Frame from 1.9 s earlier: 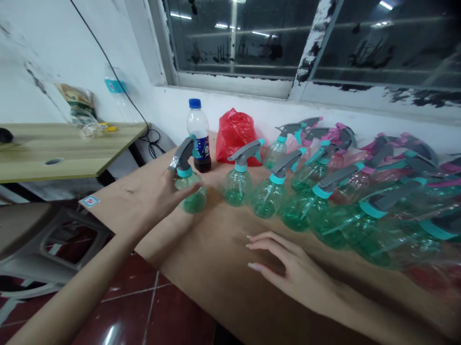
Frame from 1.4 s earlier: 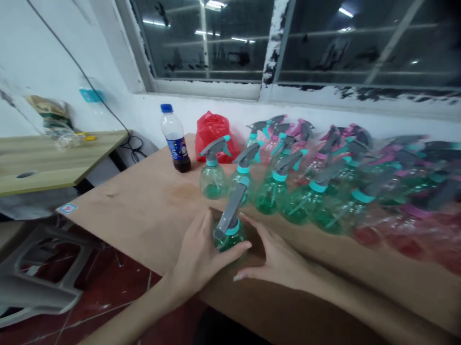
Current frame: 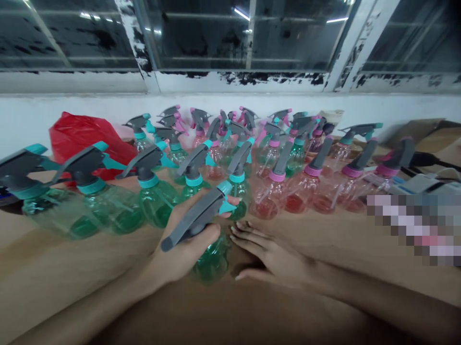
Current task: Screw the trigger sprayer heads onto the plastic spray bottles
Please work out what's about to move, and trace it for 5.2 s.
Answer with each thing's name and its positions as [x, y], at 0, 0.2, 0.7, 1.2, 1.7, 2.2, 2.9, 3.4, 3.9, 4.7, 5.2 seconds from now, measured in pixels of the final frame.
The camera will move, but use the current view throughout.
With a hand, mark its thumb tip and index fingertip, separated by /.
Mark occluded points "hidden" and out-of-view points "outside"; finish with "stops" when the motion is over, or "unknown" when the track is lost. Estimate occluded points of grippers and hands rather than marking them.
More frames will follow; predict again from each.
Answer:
left hand: [214, 221]/[234, 199] [216, 225]/[233, 210] [217, 225]/[227, 218] unknown

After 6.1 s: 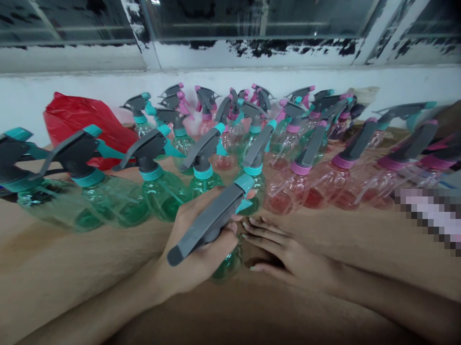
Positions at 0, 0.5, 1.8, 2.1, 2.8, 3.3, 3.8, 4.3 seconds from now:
left hand: [229, 225]/[240, 221] [232, 223]/[246, 214] [229, 221]/[246, 212] [228, 218]/[238, 199] [241, 218]/[248, 190] [231, 226]/[253, 204] [226, 229]/[246, 219] [232, 228]/[252, 206]

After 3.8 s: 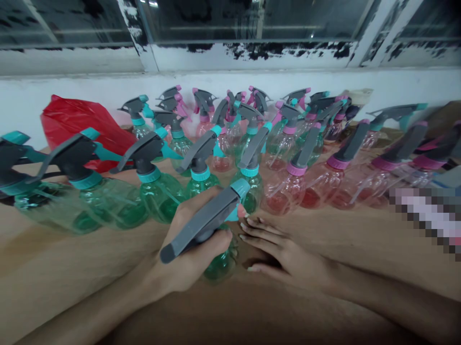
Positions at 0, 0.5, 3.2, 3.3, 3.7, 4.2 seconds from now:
green spray bottle with grey and teal trigger: [215, 238] [216, 236] outside outside [23, 219] hidden
green spray bottle with grey and teal trigger: [51, 196] [51, 196] [51, 196] outside outside outside
left hand: [223, 230]/[242, 220] [229, 229]/[248, 207] outside outside outside unknown
right hand: [254, 272]/[240, 234] [254, 272]/[240, 236] outside outside outside outside

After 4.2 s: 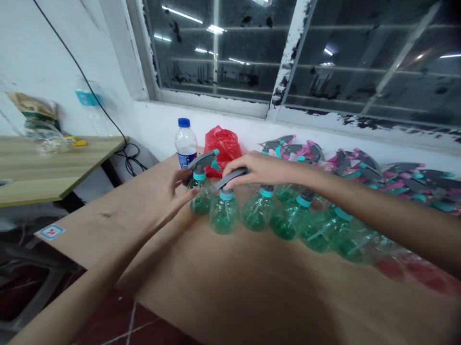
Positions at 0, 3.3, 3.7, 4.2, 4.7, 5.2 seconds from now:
green spray bottle with grey and teal trigger: [225, 205] hidden [339, 261] stops
right hand: [227, 189]/[226, 188] [382, 304]/[362, 281] stops

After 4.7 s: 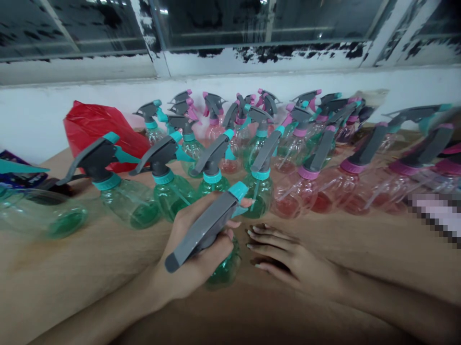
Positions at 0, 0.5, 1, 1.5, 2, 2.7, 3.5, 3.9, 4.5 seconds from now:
left hand: [229, 235]/[247, 211] [231, 227]/[247, 207] [231, 230]/[248, 207] [228, 237]/[250, 213] [228, 238]/[246, 223] [228, 234]/[239, 230] [232, 224]/[240, 223] [232, 232]/[247, 215] [229, 231]/[242, 218]

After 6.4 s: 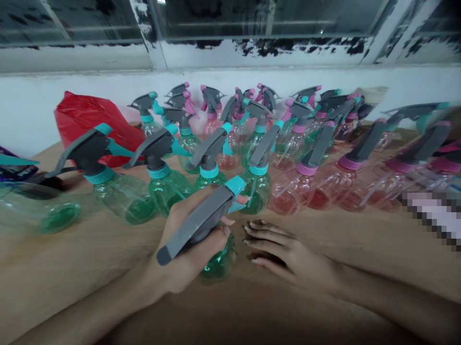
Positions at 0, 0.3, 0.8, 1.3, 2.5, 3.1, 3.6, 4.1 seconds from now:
green spray bottle with grey and teal trigger: [212, 237] [211, 237] [209, 237] [212, 236] [42, 278] [58, 224] [70, 205] [68, 196]
green spray bottle with grey and teal trigger: [115, 184] [115, 184] [115, 184] [115, 184] [115, 184] [98, 207] [102, 208] [38, 291]
left hand: [224, 229]/[235, 221] [223, 227]/[232, 220] [221, 222]/[228, 223] [228, 216]/[235, 211] [15, 279]/[54, 257] [43, 214]/[48, 204] [58, 192]/[61, 187] [42, 282]/[30, 227]
right hand: [258, 264]/[245, 247] [259, 264]/[246, 247] [259, 263]/[246, 247] [259, 263]/[246, 247] [136, 252]/[138, 228] [94, 211]/[125, 174] [95, 213]/[132, 186] [60, 292]/[103, 236]

